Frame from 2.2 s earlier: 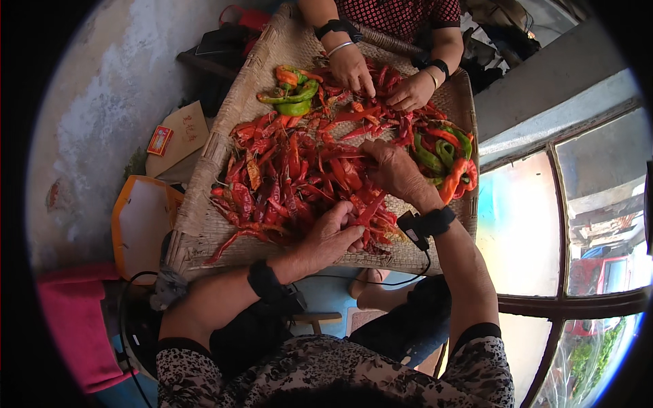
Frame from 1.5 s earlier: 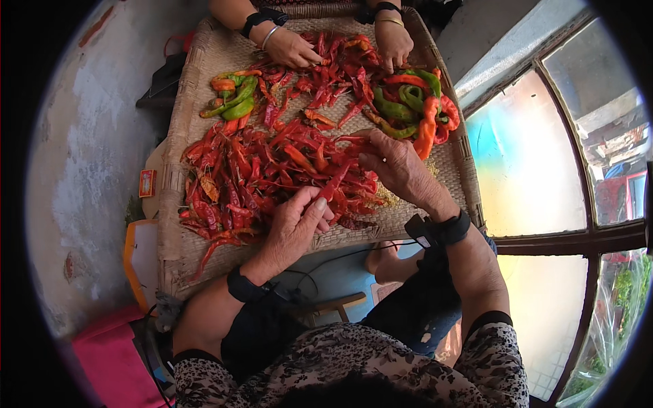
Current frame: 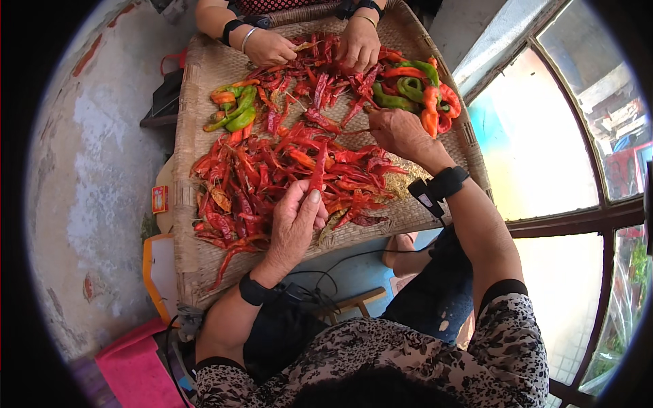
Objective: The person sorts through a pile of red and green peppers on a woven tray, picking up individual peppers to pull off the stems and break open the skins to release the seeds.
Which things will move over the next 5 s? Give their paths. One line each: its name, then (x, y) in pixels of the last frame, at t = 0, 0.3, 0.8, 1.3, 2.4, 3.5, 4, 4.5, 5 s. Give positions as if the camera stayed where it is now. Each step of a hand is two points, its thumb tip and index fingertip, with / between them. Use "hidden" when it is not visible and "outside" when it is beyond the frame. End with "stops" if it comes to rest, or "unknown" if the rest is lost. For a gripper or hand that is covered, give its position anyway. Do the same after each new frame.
long dried red pepper: (318, 170) (321, 171) (320, 172) (321, 172) (327, 173) (329, 175) stops
dark red dried pepper: hidden hidden hidden hidden (380, 159) (389, 85) hidden hidden hidden
small dried red pepper: hidden hidden hidden hidden hidden hidden (354, 138) (380, 159) (394, 69)
left hand: (316, 188)/(324, 186) (319, 189)/(326, 188) (318, 190)/(326, 191) (318, 189)/(325, 189) (322, 190)/(327, 191) (327, 194)/(333, 193) stops
right hand: (378, 130)/(380, 126) (387, 97)/(388, 91) (365, 150)/(361, 144) (376, 132)/(369, 114) (385, 160)/(380, 151) (400, 98)/(403, 85) (356, 142)/(366, 131) (382, 155)/(377, 146) (394, 113)/(396, 97)

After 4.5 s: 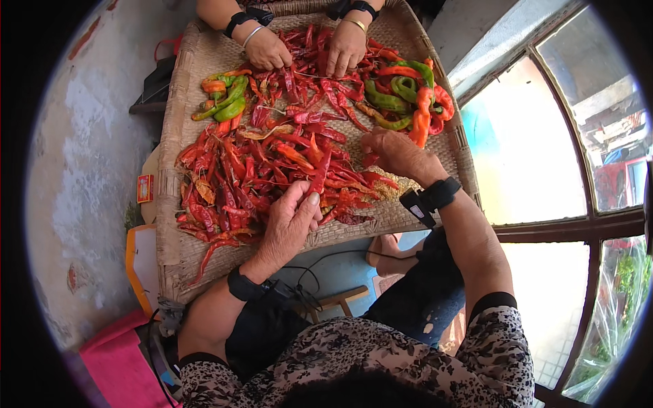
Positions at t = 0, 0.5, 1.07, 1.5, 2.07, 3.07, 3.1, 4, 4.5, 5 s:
long dried red pepper: (321, 171) (321, 175) (318, 171) (330, 175) (283, 144) (262, 137) (264, 136) (280, 141) (273, 146) (288, 148)
small dried red pepper: (369, 158) (391, 69) hidden hidden hidden hidden hidden hidden hidden hidden
slender red pepper: (381, 180) (381, 180) (383, 155) hidden hidden hidden hidden hidden hidden hidden
curved dark red pepper: hidden hidden hidden hidden hidden hidden hidden hidden (316, 179) (347, 134)
left hand: (316, 191)/(321, 191) (314, 192)/(319, 192) (313, 189)/(318, 190) (323, 193)/(326, 190) (287, 164)/(301, 161) (270, 153)/(277, 143) (270, 153)/(278, 144) (281, 159)/(292, 152) (275, 158)/(283, 147) (288, 165)/(290, 151)
right hand: (372, 154)/(368, 145) (387, 112)/(390, 97) (391, 155)/(397, 153) (346, 142)/(331, 109) (298, 141)/(285, 119) (322, 194)/(299, 160) (324, 190)/(303, 155) (319, 121)/(321, 102) (326, 179)/(309, 160) (359, 131)/(350, 110)

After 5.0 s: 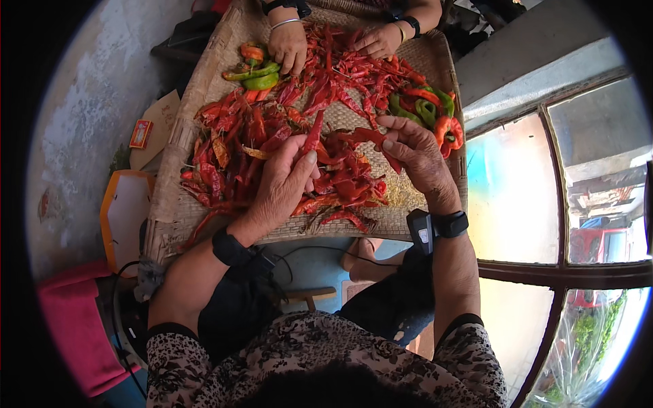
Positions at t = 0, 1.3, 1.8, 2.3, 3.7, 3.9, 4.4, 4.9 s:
curved dark red pepper: (371, 138) (409, 99) hidden hidden hidden hidden hidden hidden
thin brownish dried pepper: hidden hidden hidden hidden (344, 150) (340, 144) (381, 126) hidden
right hand: (384, 138)/(379, 118) (418, 116)/(420, 104) (370, 140)/(369, 137) (362, 150)/(358, 136) (354, 157)/(354, 150) (359, 157)/(358, 147) (389, 124)/(388, 116) (362, 160)/(365, 152)

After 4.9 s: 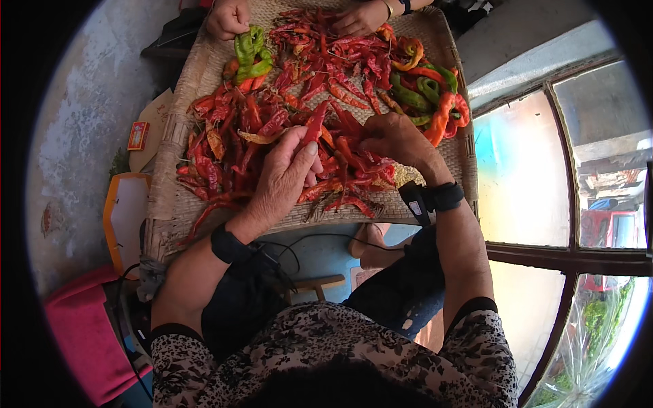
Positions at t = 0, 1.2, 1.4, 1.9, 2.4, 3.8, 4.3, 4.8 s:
long dried red pepper: (314, 124) (312, 142) (314, 149) (317, 150) (318, 151) (319, 163) stops
thin orange-red pepper: hidden hidden hidden (352, 140) (367, 131) hidden hidden hidden
wrinkled orange-red pepper: hidden hidden hidden hidden hidden (340, 134) (376, 87) (367, 65)
left hand: (313, 140)/(320, 131) (324, 148)/(325, 138) (314, 141)/(316, 143) (311, 137)/(317, 143) (312, 138)/(315, 147) (315, 149)/(317, 154) (319, 147)/(321, 155) (313, 145)/(314, 155)
right hand: (365, 142)/(368, 133) (335, 156)/(337, 142) (338, 157)/(337, 145) (358, 128)/(353, 107) (385, 124)/(384, 115) (344, 130)/(349, 116) (385, 76)/(383, 74) (381, 144)/(377, 138)

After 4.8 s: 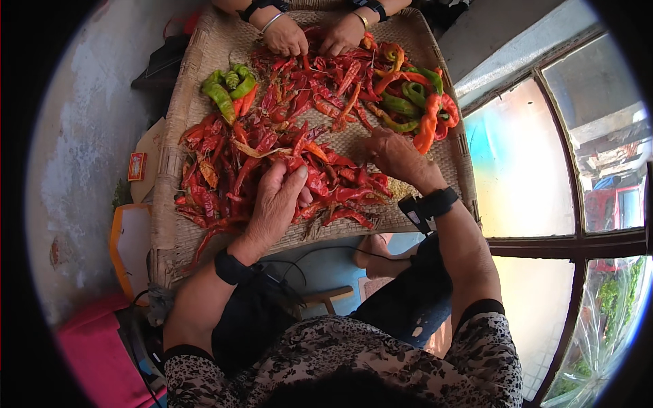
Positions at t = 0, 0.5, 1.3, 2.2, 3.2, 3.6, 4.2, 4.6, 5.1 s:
long dried red pepper: (309, 176) (308, 178) (309, 180) (310, 180) (312, 181) (312, 180) (280, 151) (285, 161) (288, 166)
smooth red pepper: hidden hidden (360, 142) (378, 86) hidden hidden hidden hidden hidden
small orange pepper piece: hidden hidden hidden hidden (362, 170) (368, 153) hidden hidden hidden
curved red pepper: hidden hidden hidden (355, 193) (355, 193) (355, 193) (328, 184) (353, 138) (356, 60)
left hand: (303, 164)/(305, 174) (301, 163)/(304, 172) (302, 168)/(306, 176) (303, 167)/(307, 175) (305, 167)/(308, 175) (305, 168)/(309, 173) (281, 146)/(282, 143) (294, 156)/(293, 153) (302, 164)/(299, 159)
right hand: (373, 153)/(369, 148) (380, 144)/(377, 124) (375, 151)/(377, 145) (388, 99)/(396, 81) (365, 171)/(368, 164) (377, 156)/(377, 153) (345, 198)/(338, 180) (356, 157)/(365, 158) (344, 164)/(334, 150)

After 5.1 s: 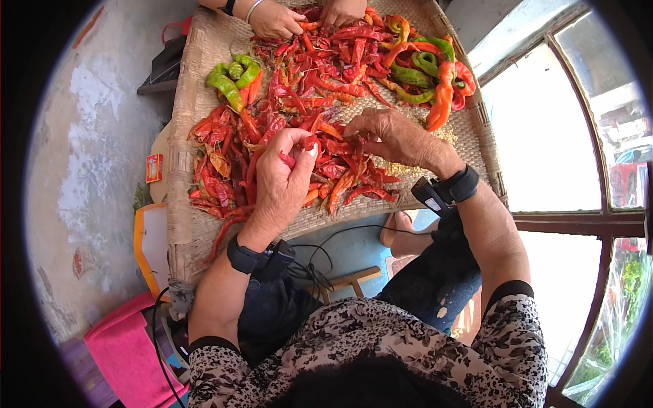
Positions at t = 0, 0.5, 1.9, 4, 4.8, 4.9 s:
long dried red pepper: (299, 149) (306, 151) (310, 169) (311, 163) (317, 165) (325, 166)
orange-red pepper: hidden hidden (320, 146) (335, 166) (339, 170) (344, 170)
left hand: (313, 145)/(310, 140) (315, 151)/(313, 141) (330, 151)/(321, 141) (331, 158)/(323, 149) (335, 162)/(328, 153) (337, 162)/(331, 154)
right hand: (358, 142)/(346, 129) (396, 62)/(392, 58) (340, 163)/(336, 145) (369, 80)/(367, 84) (367, 105)/(358, 70) (361, 109)/(345, 79)

